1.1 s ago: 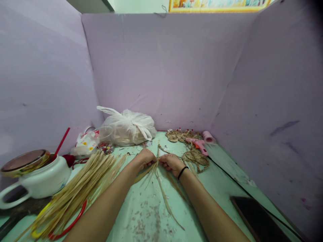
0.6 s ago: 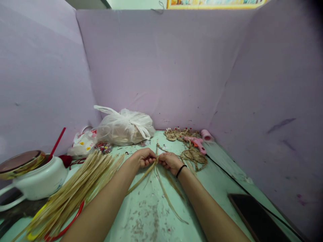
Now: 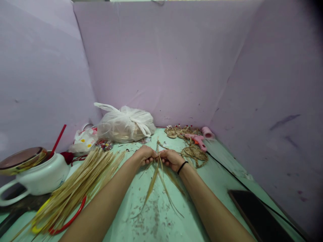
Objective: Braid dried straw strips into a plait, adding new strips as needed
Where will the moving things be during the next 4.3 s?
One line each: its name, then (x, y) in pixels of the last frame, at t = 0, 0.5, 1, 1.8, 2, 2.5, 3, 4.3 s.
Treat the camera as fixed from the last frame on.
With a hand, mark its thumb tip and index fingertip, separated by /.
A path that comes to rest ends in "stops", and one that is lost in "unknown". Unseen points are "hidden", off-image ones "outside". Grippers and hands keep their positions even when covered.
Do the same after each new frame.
right hand: (159, 157)/(157, 158) (159, 157)/(159, 158) (159, 159)/(160, 159) (159, 160)/(158, 162) (157, 161)/(157, 163) (161, 153)/(161, 152) (157, 158)/(158, 160) (158, 159)/(160, 159)

